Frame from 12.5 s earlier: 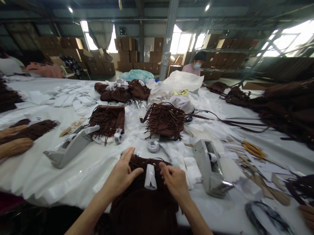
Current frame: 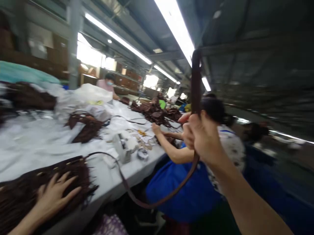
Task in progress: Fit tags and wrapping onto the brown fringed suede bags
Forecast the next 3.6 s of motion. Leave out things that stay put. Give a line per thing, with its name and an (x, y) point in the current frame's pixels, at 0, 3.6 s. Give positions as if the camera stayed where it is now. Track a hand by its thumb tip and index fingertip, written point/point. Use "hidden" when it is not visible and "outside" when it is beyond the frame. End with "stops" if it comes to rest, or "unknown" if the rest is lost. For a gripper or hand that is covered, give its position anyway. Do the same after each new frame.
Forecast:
brown fringed suede bag with long strap: (44, 195) (51, 184)
left hand: (86, 178)/(85, 171) (127, 126)/(127, 132)
right hand: (193, 116)/(183, 122) (161, 120)/(155, 122)

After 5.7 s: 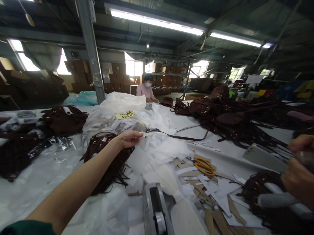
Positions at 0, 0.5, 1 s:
long white wrapping strip: (143, 138) (76, 148) hidden
left hand: (145, 135)/(143, 136) (71, 135)/(73, 138) unknown

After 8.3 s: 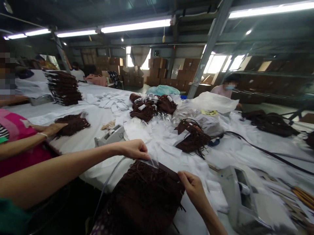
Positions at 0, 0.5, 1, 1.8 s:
brown fringed suede bag with long strap: (145, 199) (153, 188) (156, 184) (160, 182)
long white wrapping strip: (153, 162) (165, 163) (166, 165) (169, 165)
left hand: (151, 160)/(140, 160) (170, 160)/(158, 161) (163, 163)/(160, 164) (171, 163)/(164, 161)
right hand: (177, 173)/(182, 185) (176, 174)/(176, 166) (177, 170)/(173, 170) (176, 173)/(177, 161)

